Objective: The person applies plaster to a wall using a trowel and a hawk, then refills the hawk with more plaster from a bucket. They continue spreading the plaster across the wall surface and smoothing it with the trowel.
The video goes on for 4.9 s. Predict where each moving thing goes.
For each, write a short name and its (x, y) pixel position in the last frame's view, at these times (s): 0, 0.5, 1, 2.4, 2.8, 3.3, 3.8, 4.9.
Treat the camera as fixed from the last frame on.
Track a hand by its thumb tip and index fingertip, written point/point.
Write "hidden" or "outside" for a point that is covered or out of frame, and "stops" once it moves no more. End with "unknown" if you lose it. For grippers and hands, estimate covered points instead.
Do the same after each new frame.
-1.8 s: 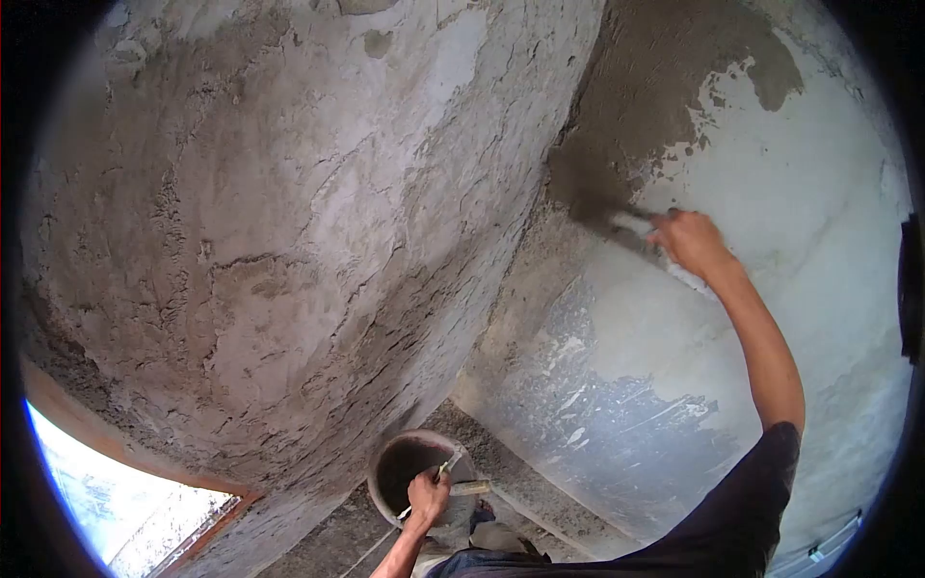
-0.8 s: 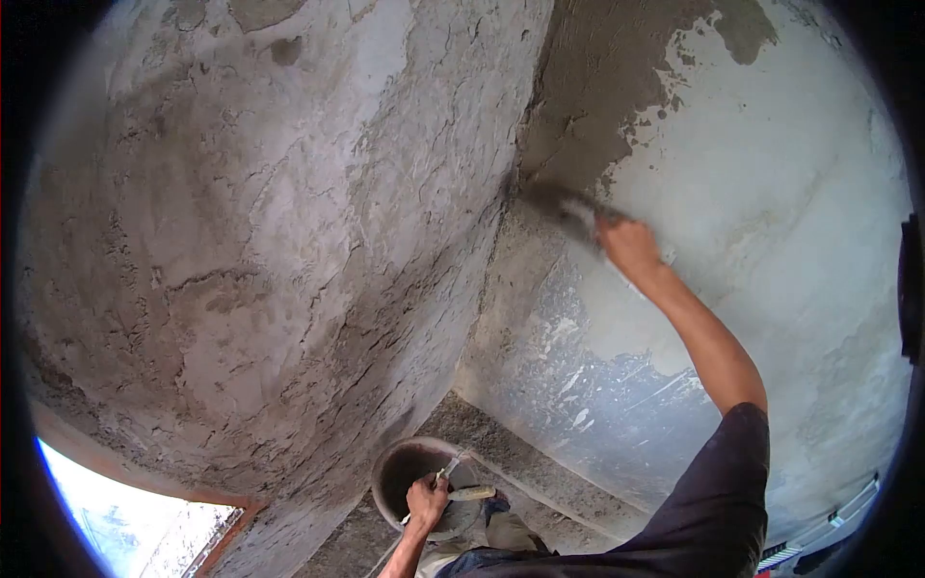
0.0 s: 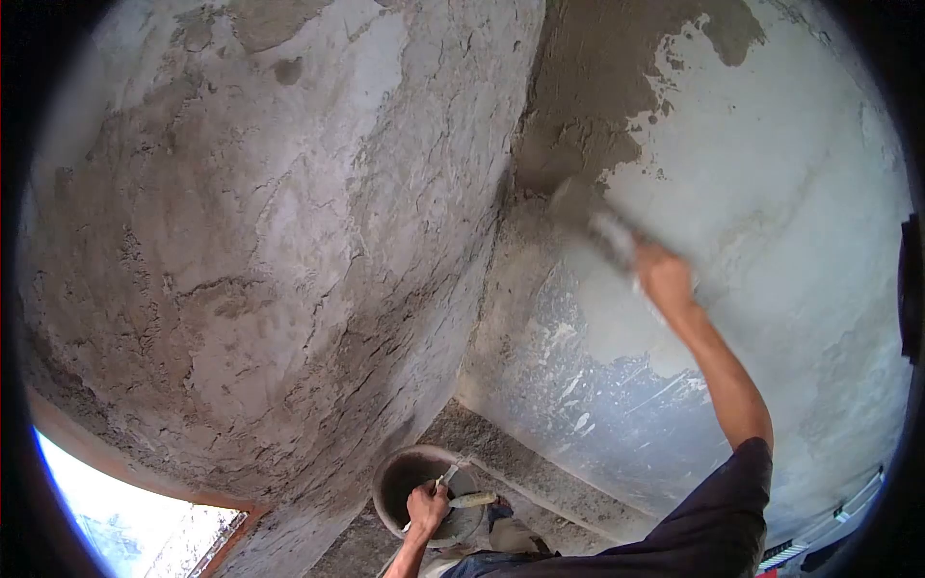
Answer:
long flat steel plastering trowel: (614, 238) (589, 260) (592, 159) (579, 216) (579, 235) (517, 232) (569, 207) (603, 123)
round plaster bucket: (426, 496) (429, 498) (427, 500) (441, 510) (428, 512) (420, 507) (417, 508) (411, 509)
left hand: (443, 485)/(441, 487) (445, 486)/(442, 490) (441, 490)/(439, 490) (456, 495)/(452, 499) (443, 500)/(440, 501) (435, 495)/(432, 499) (433, 496)/(432, 496) (427, 494)/(424, 492)
right hand: (640, 263)/(637, 239) (604, 260)/(603, 242) (595, 162)/(600, 148) (582, 231)/(573, 207) (588, 241)/(593, 229) (525, 231)/(532, 219) (579, 227)/(581, 204) (606, 131)/(602, 125)

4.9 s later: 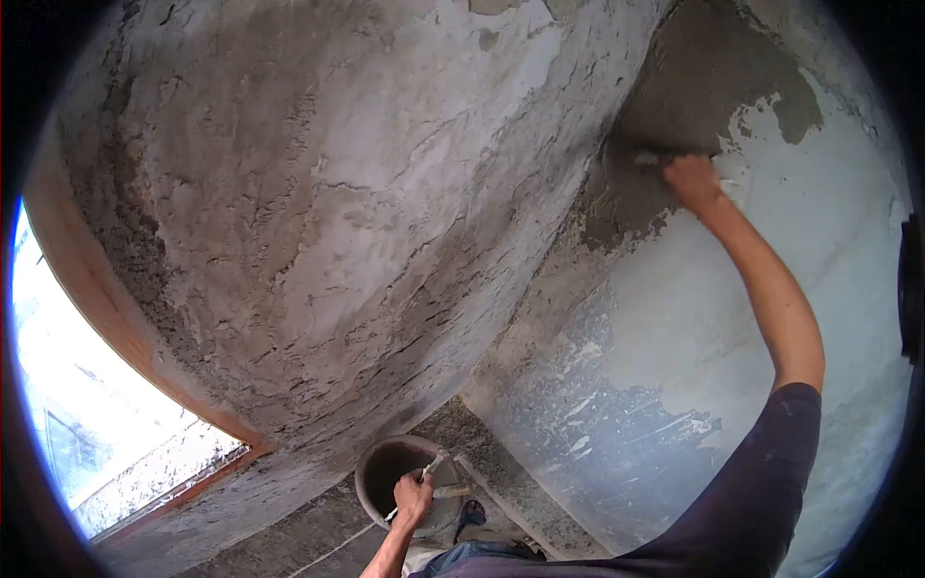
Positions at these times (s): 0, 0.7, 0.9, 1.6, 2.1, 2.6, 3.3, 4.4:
long flat steel plastering trowel: (675, 168) (614, 286) (653, 218) (589, 316) (618, 288) (631, 263) (621, 234) (637, 223)
right hand: (676, 175)/(674, 169) (614, 297)/(607, 280) (659, 229)/(651, 210) (592, 322)/(594, 314) (616, 306)/(615, 286) (631, 275)/(640, 256) (616, 243)/(609, 233) (643, 247)/(652, 228)

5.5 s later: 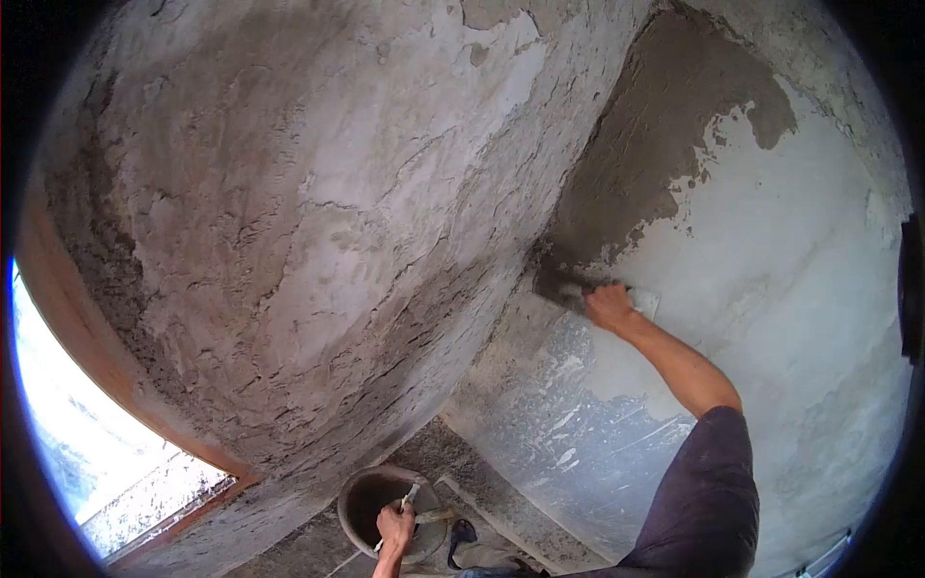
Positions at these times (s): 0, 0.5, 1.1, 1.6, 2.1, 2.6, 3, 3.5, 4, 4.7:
long flat steel plastering trowel: (593, 296) (630, 217) (659, 219) (541, 404) (544, 452) (535, 470) (527, 491) (466, 468) (466, 482) (459, 504)
round plaster bucket: (390, 514) (385, 520) (409, 505) (422, 493) (448, 475) (460, 479) (439, 478) (447, 471) (447, 473) (439, 492)
pointed trowel with wooden handle: (426, 517) (420, 521) (441, 510) (452, 498) (473, 474) (480, 479) (462, 478) (486, 446) (482, 461) (475, 481)
left hand: (408, 506)/(405, 508) (403, 509)/(399, 509) (421, 496)/(416, 499) (436, 483)/(429, 489) (451, 466)/(443, 472) (457, 468)/(450, 474) (457, 480)/(447, 488) (463, 468)/(453, 472) (465, 470)/(454, 474) (446, 496)/(446, 498)
right hand: (598, 303)/(598, 294) (640, 233)/(651, 232) (665, 223)/(671, 206) (553, 402)/(539, 407) (561, 444)/(540, 449) (552, 466)/(533, 474) (547, 489)/(528, 497) (480, 469)/(469, 470) (495, 474)/(488, 467) (463, 497)/(451, 491)

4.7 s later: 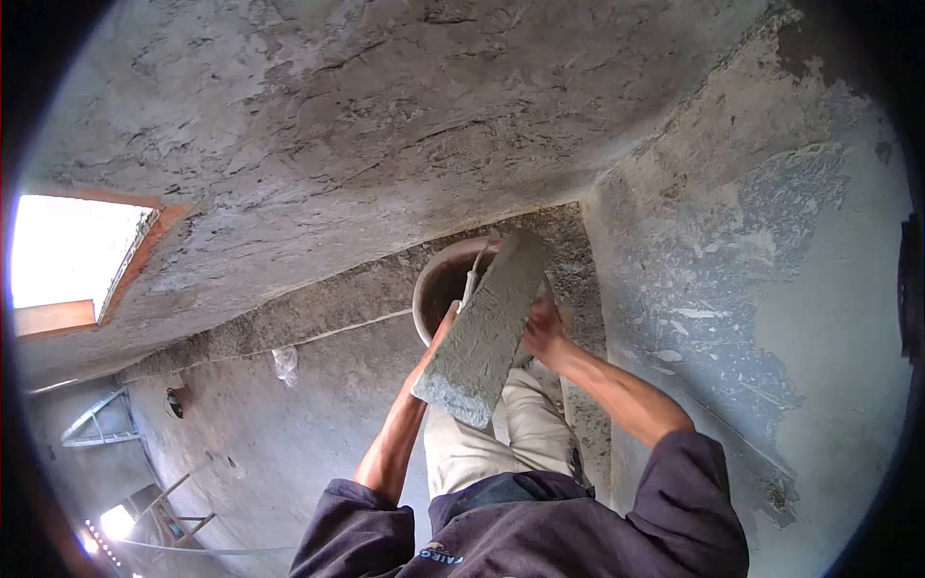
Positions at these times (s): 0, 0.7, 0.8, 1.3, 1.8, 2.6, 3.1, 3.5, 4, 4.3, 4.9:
long flat steel plastering trowel: (483, 329) (424, 332) (414, 333) (433, 339) (429, 358) (435, 384) (451, 374) (485, 340) (460, 330) (471, 311) (476, 317)
round plaster bucket: (470, 298) (456, 308) (451, 309) (425, 330) (411, 357) (404, 354) (429, 352) (443, 342) (432, 272) (435, 266) (450, 282)
pointed trowel with wooden handle: (532, 311) (566, 338) (571, 343) (601, 368) (492, 446) (518, 341) (661, 185) (738, 262) (683, 173) (856, 177) (874, 374)
left hand: (469, 310)/(478, 310) (411, 361)/(417, 355) (402, 365)/(407, 358) (426, 335)/(436, 313) (413, 357)/(426, 308) (435, 375)/(433, 312) (456, 387)/(455, 343) (448, 319)/(493, 307) (463, 340)/(476, 276) (454, 269)/(488, 278) (465, 281)/(488, 285)
right hand: (500, 321)/(496, 304) (508, 296)/(503, 288) (504, 295)/(498, 292) (607, 425)/(628, 406) (528, 496)/(548, 468) (564, 418)/(587, 394) (668, 286)/(692, 259) (717, 390)/(737, 368) (667, 286)/(692, 272) (827, 271)/(838, 267) (846, 434)/(820, 429)

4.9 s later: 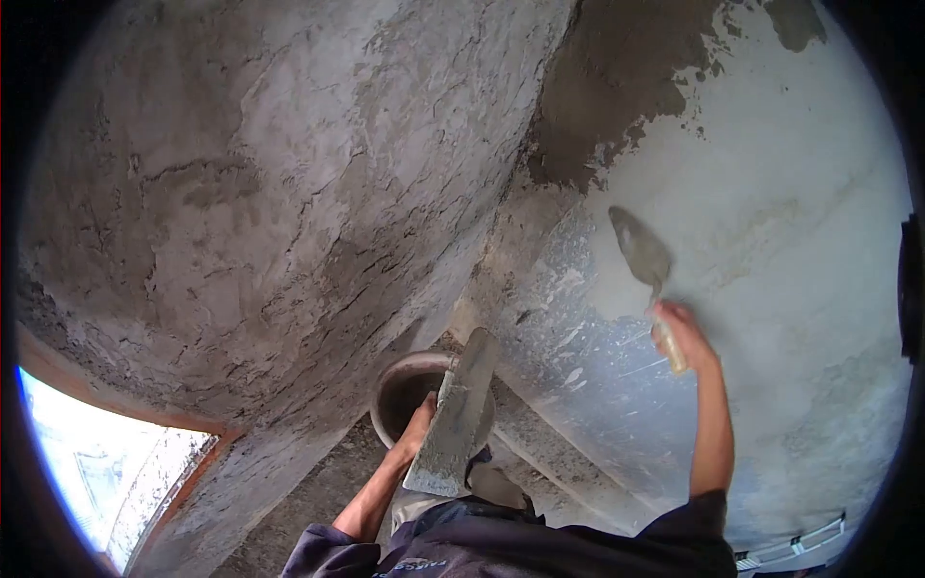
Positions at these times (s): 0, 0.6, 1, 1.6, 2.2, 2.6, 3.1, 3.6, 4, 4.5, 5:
long flat steel plastering trowel: (454, 416) (435, 427) (434, 446) (465, 426) (454, 419) (441, 413) (450, 423) (404, 435) (429, 431) (455, 418) (465, 426)
round plaster bucket: (428, 407) (424, 400) (445, 402) (484, 398) (450, 413) (429, 412) (409, 420) (408, 418) (482, 414) (482, 431) (485, 434)
pointed trowel with wooden handle: (650, 275) (526, 361) (526, 346) (551, 294) (622, 271) (534, 385) (488, 397) (477, 419) hidden hidden hidden
left hand: (438, 400)/(447, 398) (425, 423)/(427, 420) (415, 435)/(427, 441) (461, 424)/(452, 422) (447, 416)/(437, 413) (440, 411)/(433, 395) (437, 423)/(421, 405) (406, 439)/(401, 415) (430, 428)/(417, 405) (460, 415)/(448, 406) (471, 428)/(448, 423)
right hand: (656, 304)/(649, 316) (541, 390)/(549, 374) (535, 374)/(544, 361) (569, 327)/(579, 311) (631, 304)/(612, 309) (551, 435)/(554, 425) (519, 437)/(524, 421) (519, 428)/(516, 410) (453, 407)/(447, 404) (466, 435)/(457, 433) (483, 433)/(456, 437)

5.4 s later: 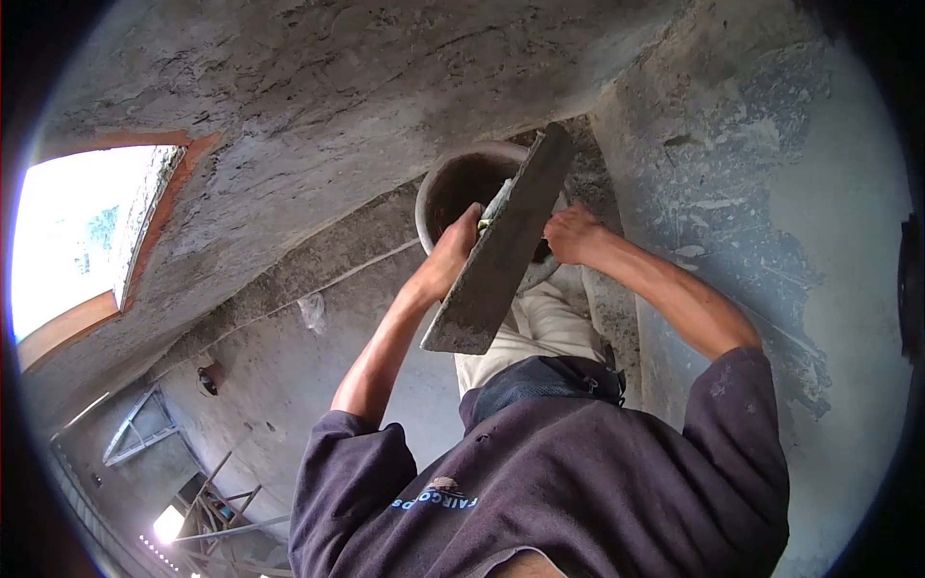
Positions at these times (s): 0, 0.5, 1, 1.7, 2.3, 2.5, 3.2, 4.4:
long flat steel plastering trowel: (500, 243) (528, 206) (498, 179) (474, 194) (459, 197) (460, 199) (488, 223) (587, 182)
round plaster bucket: (488, 217) (499, 182) (506, 178) (512, 200) stops
pointed trowel with wooden handle: hidden (556, 231) (528, 207) (528, 193) (519, 177) (515, 174) (513, 175) (523, 181)
left hand: (504, 245)/(491, 224) (524, 205)/(516, 185) (486, 186)/(484, 165) (463, 196)/(459, 178) (460, 199)/(457, 190) (457, 203)/(454, 190) (480, 225)/(480, 221) (596, 193)/(589, 184)
right hand: (562, 249)/(550, 227) (553, 248)/(566, 233) (528, 236)/(538, 228) (530, 210)/(539, 204) (527, 196)/(532, 186) (525, 195)/(528, 185) (529, 197)/(532, 186) (530, 195)/(536, 194)

